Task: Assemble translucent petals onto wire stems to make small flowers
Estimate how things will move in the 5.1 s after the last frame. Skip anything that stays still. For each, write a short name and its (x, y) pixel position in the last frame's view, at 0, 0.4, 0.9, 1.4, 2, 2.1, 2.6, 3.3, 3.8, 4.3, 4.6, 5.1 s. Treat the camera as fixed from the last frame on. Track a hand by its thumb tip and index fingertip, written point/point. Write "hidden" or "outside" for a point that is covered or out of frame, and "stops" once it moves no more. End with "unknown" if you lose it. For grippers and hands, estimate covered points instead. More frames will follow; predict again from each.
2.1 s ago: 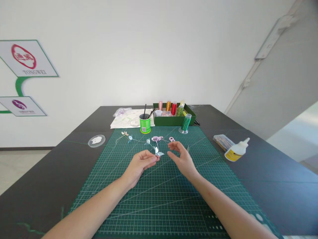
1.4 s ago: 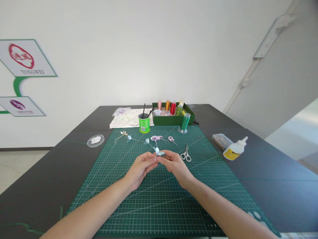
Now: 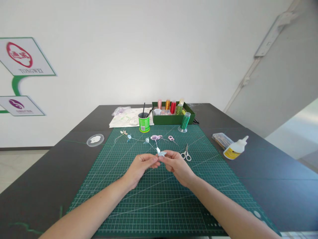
light blue petal flower on wire stem: (160, 153) (158, 151) (156, 151) (160, 160) (168, 170) (168, 171) (168, 168) (161, 156) (154, 150) stops
left hand: (159, 157)/(161, 161) (156, 155)/(158, 157) (155, 154)/(155, 157) (158, 163)/(159, 169) (162, 173)/(165, 176) (163, 172)/(165, 175) (163, 169)/(166, 171) (159, 161)/(159, 163) (153, 155)/(152, 158) (156, 156)/(153, 159) (156, 157)/(155, 158) (156, 155)/(154, 156)
right hand: (158, 157)/(157, 159) (157, 156)/(157, 160) (157, 161)/(155, 164) (160, 159)/(158, 162) (162, 154)/(159, 154) (162, 154)/(159, 154) (162, 153)/(159, 155) (161, 156)/(159, 159) (160, 158)/(160, 163) (159, 158)/(158, 164) (159, 158)/(158, 165) (171, 147)/(171, 144)

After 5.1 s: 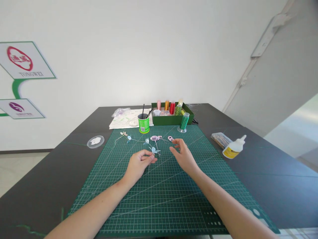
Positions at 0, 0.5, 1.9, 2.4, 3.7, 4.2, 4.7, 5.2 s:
light blue petal flower on wire stem: (155, 151) (156, 152) (158, 152) (158, 153) (155, 150) (159, 160) (167, 174) (169, 175)
left hand: (156, 155)/(154, 157) (159, 158)/(156, 159) (157, 154)/(161, 163) (158, 157)/(161, 165) (155, 154)/(153, 156) (158, 163)/(157, 167) (163, 175)/(164, 179) (164, 175)/(165, 178)
right hand: (171, 147)/(170, 144) (157, 158)/(155, 163) (156, 156)/(158, 161) (157, 157)/(159, 162) (157, 158)/(155, 160) (159, 160)/(157, 163) (162, 154)/(159, 156) (163, 151)/(159, 153)

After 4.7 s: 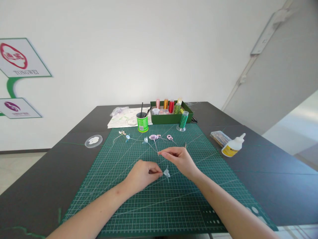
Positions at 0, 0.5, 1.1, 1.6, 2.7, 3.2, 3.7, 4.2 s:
light blue petal flower on wire stem: (166, 173) (168, 174) (167, 172) (167, 173) (156, 152) (152, 150) (150, 147) (153, 149)
left hand: (162, 174)/(163, 178) (163, 174)/(164, 177) (163, 174)/(164, 176) (163, 173)/(164, 175) (153, 157)/(152, 159) (152, 154)/(151, 155) (152, 151)/(149, 153) (155, 153)/(151, 156)
right hand: (161, 153)/(158, 155) (162, 150)/(158, 152) (162, 151)/(159, 154) (162, 151)/(159, 154) (160, 156)/(159, 161) (158, 159)/(156, 163) (166, 146)/(164, 150) (164, 152)/(159, 147)

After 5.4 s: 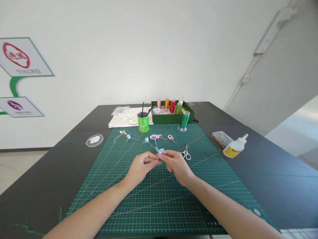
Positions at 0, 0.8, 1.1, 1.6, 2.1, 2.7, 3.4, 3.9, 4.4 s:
light blue petal flower on wire stem: (160, 151) (167, 143) (165, 145) (159, 152) (160, 151) (160, 152) (153, 145) (156, 152) (164, 165)
left hand: (160, 161)/(159, 161) (162, 165)/(162, 164) (160, 161)/(164, 160) (159, 160)/(162, 163) (160, 163)/(162, 163) (159, 159)/(162, 161) (151, 151)/(152, 152) (153, 157)/(153, 161) (158, 168)/(160, 174)
right hand: (158, 154)/(158, 158) (166, 147)/(164, 150) (164, 149)/(163, 152) (158, 156)/(161, 161) (160, 155)/(161, 161) (158, 157)/(161, 162) (159, 155)/(157, 157) (160, 158)/(158, 162) (162, 155)/(158, 158)

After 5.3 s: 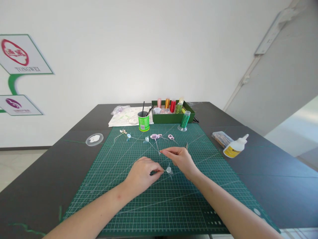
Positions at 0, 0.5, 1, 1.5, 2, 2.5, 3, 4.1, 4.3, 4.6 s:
light blue petal flower on wire stem: (169, 171) (169, 166) (159, 152) (158, 150) (157, 149) (159, 151) (160, 152) (161, 154) stops
left hand: (162, 172)/(165, 175) (163, 168)/(166, 169) (159, 158)/(157, 160) (157, 156)/(156, 158) (156, 156)/(155, 157) (158, 157)/(157, 160) (159, 157)/(159, 161) (162, 161)/(164, 166) (162, 161)/(165, 167) (162, 163)/(164, 169)
right hand: (162, 151)/(159, 153) (162, 152)/(159, 154) (161, 154)/(159, 157) (160, 156)/(159, 161) (167, 147)/(167, 148) (158, 158)/(152, 156) (158, 156)/(157, 158) (159, 156)/(159, 159) (159, 157)/(159, 159) (160, 159)/(159, 161)

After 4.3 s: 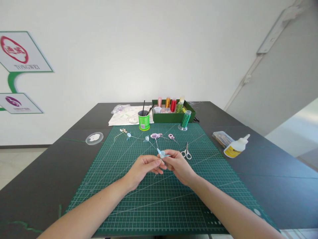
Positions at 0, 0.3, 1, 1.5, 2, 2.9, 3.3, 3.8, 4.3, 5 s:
light blue petal flower on wire stem: (162, 154) (162, 155) (160, 152) (160, 153) (159, 153) (160, 155) (161, 155) (158, 150) (155, 148) (167, 173)
left hand: (162, 160)/(165, 167) (162, 162)/(164, 168) (161, 160)/(160, 164) (162, 160)/(161, 163) (161, 158)/(164, 163) (161, 159)/(164, 163) (160, 159)/(162, 163) (157, 155)/(159, 157) (155, 153)/(154, 156) (160, 173)/(161, 181)

